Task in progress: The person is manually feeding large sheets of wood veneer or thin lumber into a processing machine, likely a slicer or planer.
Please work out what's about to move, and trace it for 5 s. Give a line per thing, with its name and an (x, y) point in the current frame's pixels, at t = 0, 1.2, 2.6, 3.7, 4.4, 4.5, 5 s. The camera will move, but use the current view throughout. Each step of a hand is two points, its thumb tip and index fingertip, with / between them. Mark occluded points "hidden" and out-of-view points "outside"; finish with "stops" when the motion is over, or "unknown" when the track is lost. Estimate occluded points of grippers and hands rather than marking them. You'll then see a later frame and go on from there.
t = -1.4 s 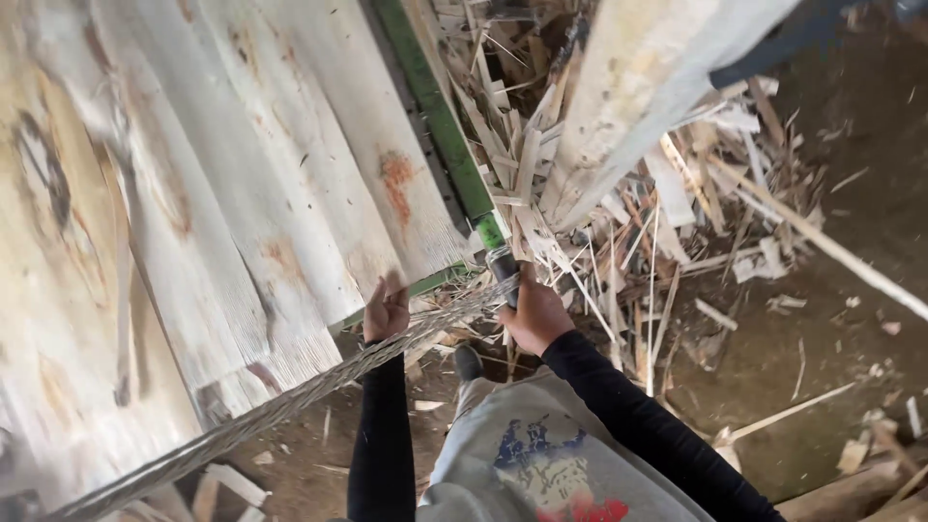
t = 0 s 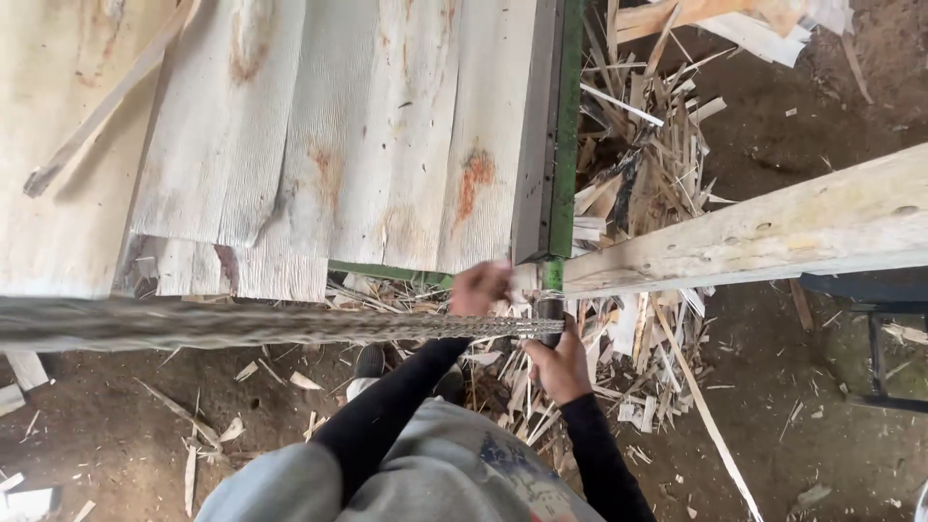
green cutter blade lever with black handle: (563, 160) (587, 152) (588, 155) (578, 169) (586, 162) (570, 152) (547, 145)
pale cracked veneer sheet with orange stains: (341, 123) (332, 171) (341, 152) (371, 113) (358, 118) (350, 132) (329, 140)
left hand: (503, 268)/(512, 270) (391, 384)/(391, 375) (394, 353)/(393, 343) (394, 340)/(389, 326) (385, 326)/(387, 316) (382, 323)/(381, 308) (386, 302)/(401, 293)
right hand: (526, 340)/(544, 313) (562, 323)/(566, 290) (561, 324)/(567, 287) (533, 345)/(550, 294) (540, 330)/(567, 290) (536, 331)/(546, 285) (524, 328)/(534, 310)

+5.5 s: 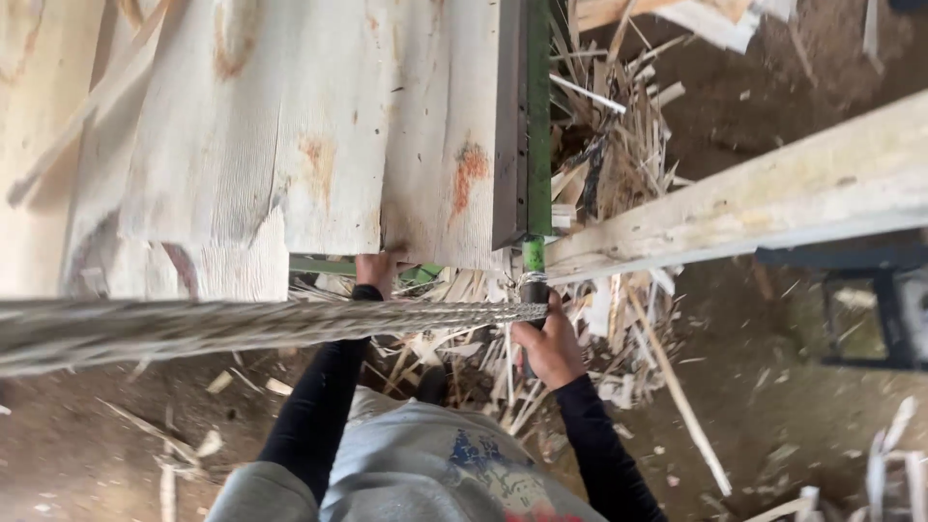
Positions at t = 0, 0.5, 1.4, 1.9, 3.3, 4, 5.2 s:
green cutter blade lever with black handle: (534, 152) (511, 158) (514, 181) (511, 180) (537, 167) (539, 149) (560, 159)
pale cracked veneer sheet with orange stains: (326, 101) (334, 76) (322, 83) (339, 91) (343, 125) (330, 118) (387, 151)
left hand: (378, 236)/(389, 227) (369, 257)/(374, 258) (375, 266)/(381, 267) (385, 278)/(388, 278) (449, 277)/(457, 274) (343, 233)/(353, 233) (367, 350)/(361, 339)
right hand: (516, 326)/(528, 298) (488, 321)/(511, 295) (491, 329)/(515, 299) (497, 329)/(520, 297) (523, 329)/(533, 309) (532, 311)/(541, 299) (543, 315)/(547, 310)

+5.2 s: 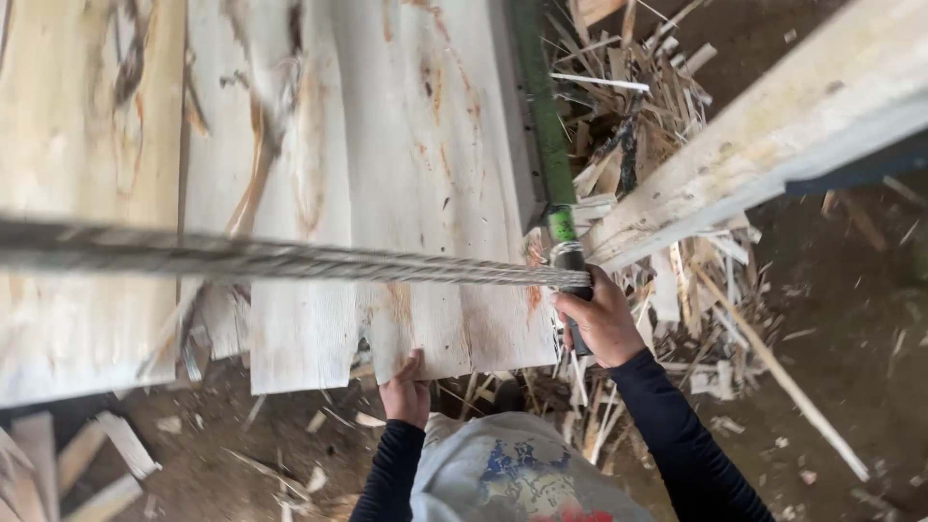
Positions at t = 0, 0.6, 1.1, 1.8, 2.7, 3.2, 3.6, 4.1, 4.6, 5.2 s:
green cutter blade lever with black handle: (547, 138) (560, 145) (540, 154) (537, 147) (536, 150) (528, 154) (543, 159) (574, 167) (561, 140) (556, 137)
pale cracked veneer sheet with orange stains: (394, 167) (395, 157) (389, 159) (396, 146) (401, 82) (388, 98) (397, 116) stops
left hand: (413, 353)/(407, 344) (404, 344)/(402, 334) (402, 350)/(407, 342) (405, 347)/(407, 342) (401, 235)/(409, 232) (382, 254)/(388, 249) (425, 253)/(395, 243) (640, 290)/(624, 290) (465, 255)/(469, 253) (418, 231)/(394, 242)
right hand: (558, 293)/(564, 288) (556, 299)/(562, 282) (541, 313)/(560, 285) (541, 310)/(556, 285) (549, 311)/(566, 287) (534, 307)/(559, 283) (547, 303)/(562, 295) (563, 315)/(575, 326) (580, 315)/(584, 298) (567, 291)/(578, 286)

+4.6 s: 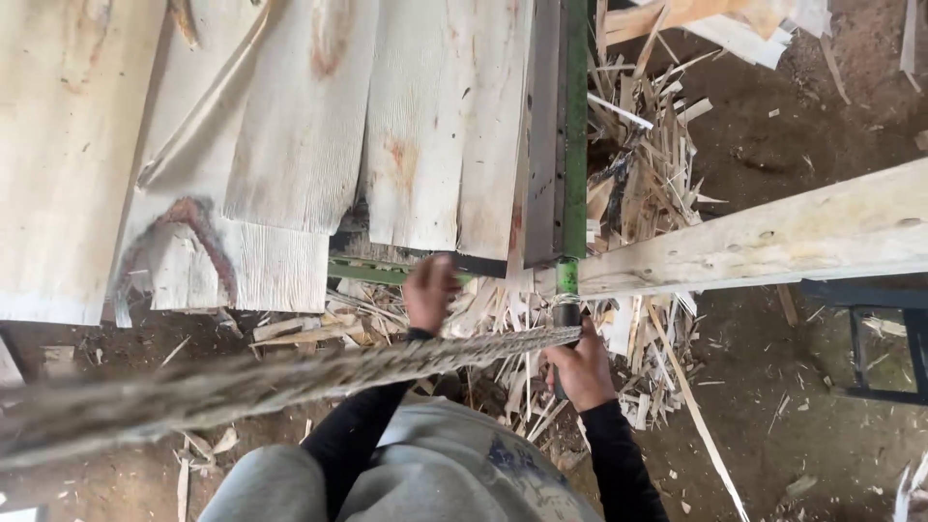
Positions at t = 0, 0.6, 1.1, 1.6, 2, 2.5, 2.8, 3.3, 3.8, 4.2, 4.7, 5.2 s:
green cutter blade lever with black handle: (571, 167) (571, 166) (581, 147) (595, 136) (595, 139) (583, 154) (588, 152) (598, 166) (598, 166) (593, 168) (579, 166) (578, 172)
pale cracked veneer sheet with orange stains: (399, 94) (401, 91) (409, 64) (415, 131) (399, 193) (416, 160) (438, 153) (433, 164) (454, 147) (443, 173) (424, 178) (415, 170)
left hand: (443, 259)/(446, 256) (394, 216)/(364, 220) (396, 206)/(409, 192) (382, 331)/(395, 328) (375, 429)/(364, 443) (393, 355)/(394, 352) (400, 357)/(403, 355) (366, 350)/(379, 343) (388, 319)/(378, 321) (381, 357)/(360, 374) (376, 377)/(397, 367) (365, 366)/(388, 358)
right hand: (549, 348)/(554, 330) (544, 325)/(554, 320) (557, 326)/(565, 308) (574, 313)/(576, 301) (586, 310)/(583, 298) (559, 317)/(566, 305) (559, 319)/(561, 306) (548, 330)/(553, 322) (534, 329)/(542, 308) (532, 331)/(538, 320) (534, 326)/(541, 309) (524, 330)/(536, 307)

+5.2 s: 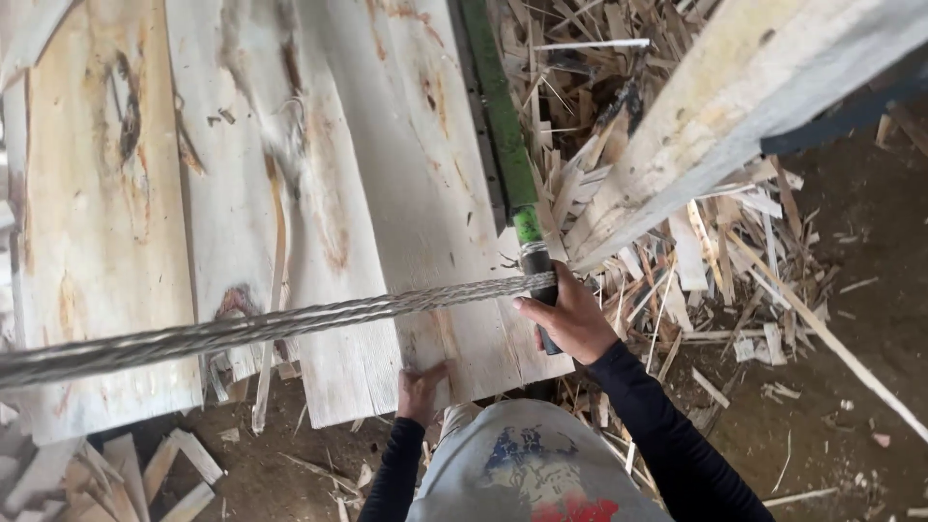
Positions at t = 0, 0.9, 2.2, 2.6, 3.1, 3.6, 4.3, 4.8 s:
pale cracked veneer sheet with orange stains: (399, 196) (385, 229) (443, 231) (419, 236) (440, 216) (434, 219) (416, 223) (423, 217)
left hand: (432, 381)/(450, 369) (437, 434)/(431, 432) (458, 437)/(457, 453) (450, 445)/(448, 448) (366, 367)/(349, 359) (344, 349)/(312, 355) (319, 378)/(304, 390) (310, 370)/(305, 373)
right hand: (517, 303)/(531, 278) (535, 323)/(542, 336) (567, 343)/(564, 335) (558, 338)/(560, 347) (573, 323)/(579, 315) (581, 320)/(582, 318) (568, 317)/(581, 325) (582, 319)/(569, 316)

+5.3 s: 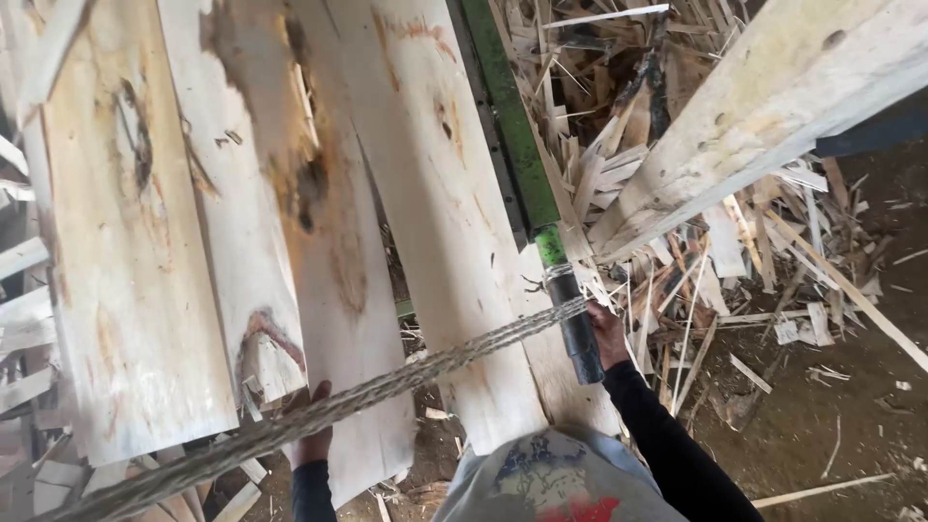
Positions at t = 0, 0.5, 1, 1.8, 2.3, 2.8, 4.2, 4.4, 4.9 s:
green cutter blade lever with black handle: (521, 157) (521, 157) (521, 157) (521, 157) (521, 157) (521, 157) (536, 151) (544, 163) (546, 158)
pale cracked veneer sheet with orange stains: (420, 225) (414, 249) (421, 248) (422, 230) (426, 227) (412, 211) (415, 173) (423, 172) (415, 143)
left hand: (324, 390)/(316, 412) (323, 418)/(321, 434) unknown
right hand: (574, 316)/(569, 315) (579, 330)/(572, 331) (594, 352)/(585, 347) (587, 329)/(578, 319) (594, 303)/(577, 303) (576, 298)/(569, 287) (557, 335)/(578, 268) (575, 332)/(598, 273) (574, 337)/(593, 274)

